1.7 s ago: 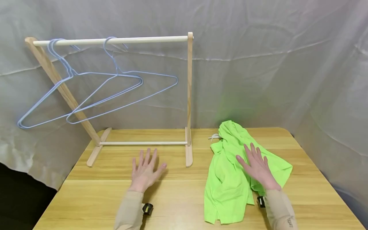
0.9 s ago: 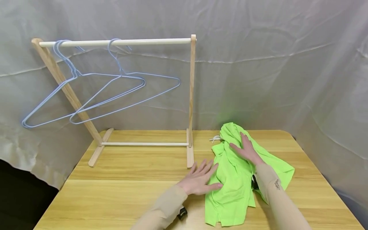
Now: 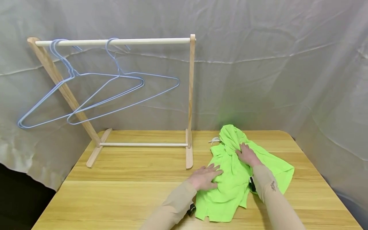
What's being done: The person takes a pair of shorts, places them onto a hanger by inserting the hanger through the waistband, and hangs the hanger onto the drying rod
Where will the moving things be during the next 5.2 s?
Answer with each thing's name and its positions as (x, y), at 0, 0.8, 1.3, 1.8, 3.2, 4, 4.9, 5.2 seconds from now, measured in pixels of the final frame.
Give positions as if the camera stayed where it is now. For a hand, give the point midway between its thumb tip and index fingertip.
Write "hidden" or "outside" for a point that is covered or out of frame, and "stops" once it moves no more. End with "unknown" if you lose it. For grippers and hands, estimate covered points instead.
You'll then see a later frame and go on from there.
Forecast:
neon green shorts: (236, 174) (227, 179) (220, 187) (220, 188) (210, 190) (207, 187) stops
left hand: (221, 178) (193, 184) (192, 192) (197, 163) (167, 161) (166, 176) stops
right hand: (240, 147) (235, 160) (233, 167) (232, 171) (217, 160) (198, 146) (196, 152) (200, 151)

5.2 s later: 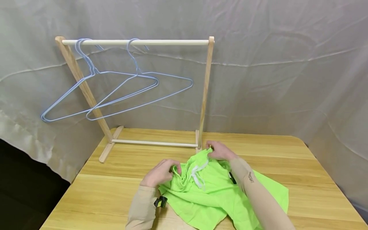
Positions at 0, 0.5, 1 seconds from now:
neon green shorts: (219, 188) (215, 177) (205, 144)
left hand: (175, 175) (171, 152) (161, 113)
right hand: (210, 153) (237, 128) (264, 108)

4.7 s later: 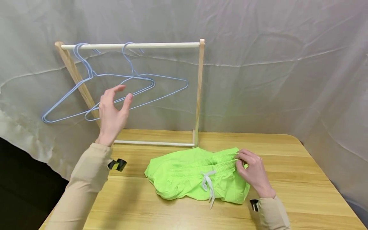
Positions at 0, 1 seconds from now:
left hand: (129, 92) (132, 77)

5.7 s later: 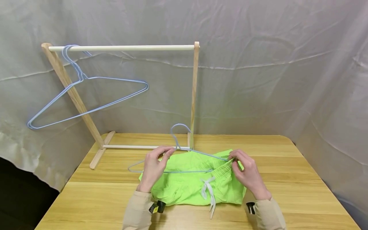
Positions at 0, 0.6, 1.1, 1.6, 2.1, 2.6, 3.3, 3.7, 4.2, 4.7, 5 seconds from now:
neon green shorts: (197, 179) (196, 179) (196, 179) (197, 179) (198, 179) (201, 181) (205, 180) stops
light blue wire hanger: (181, 160) (189, 163) (195, 165) (199, 166) (207, 168) (210, 170) (219, 161) (220, 161) (220, 161) (223, 160) (225, 160)
left hand: (175, 150) (183, 155) (188, 157) (193, 159) (200, 163) (203, 163) (203, 179) (201, 180) (195, 181) (184, 178) (181, 171)
right hand: (233, 160) (229, 161) (226, 161) (224, 160) (217, 158) (214, 161) (226, 153) (227, 153) (227, 153) (229, 152) (231, 151)

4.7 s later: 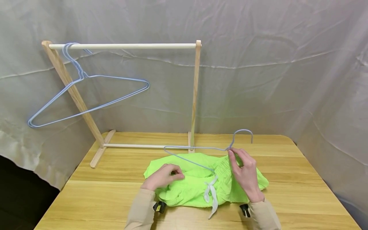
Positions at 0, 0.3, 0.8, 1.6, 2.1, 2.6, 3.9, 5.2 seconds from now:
light blue wire hanger: (224, 160) (226, 160) (227, 160) (224, 162) (219, 166) (213, 169) (203, 164) (198, 157)
left hand: (185, 178) (182, 170) (165, 158) (166, 159) (175, 161) (192, 165) (183, 158) (174, 157)
right hand: (230, 151) (232, 151) (232, 151) (230, 153) (224, 156) (216, 160) (224, 156) (237, 151)

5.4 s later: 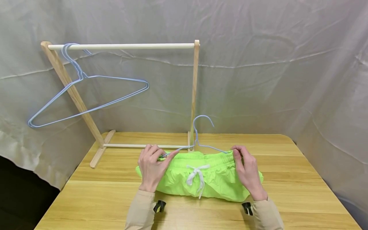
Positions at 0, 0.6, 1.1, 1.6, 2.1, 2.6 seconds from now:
neon green shorts: (200, 176) (199, 176) (198, 176) (189, 172) (176, 164) (163, 161)
light blue wire hanger: (197, 157) (196, 157) (198, 156) (190, 150) (176, 137) (161, 129)
left hand: (173, 156) (173, 155) (174, 154) (166, 151) (151, 140) (135, 133)
right hand: (235, 150) (233, 151) (236, 148) (226, 135) (205, 107) (194, 88)

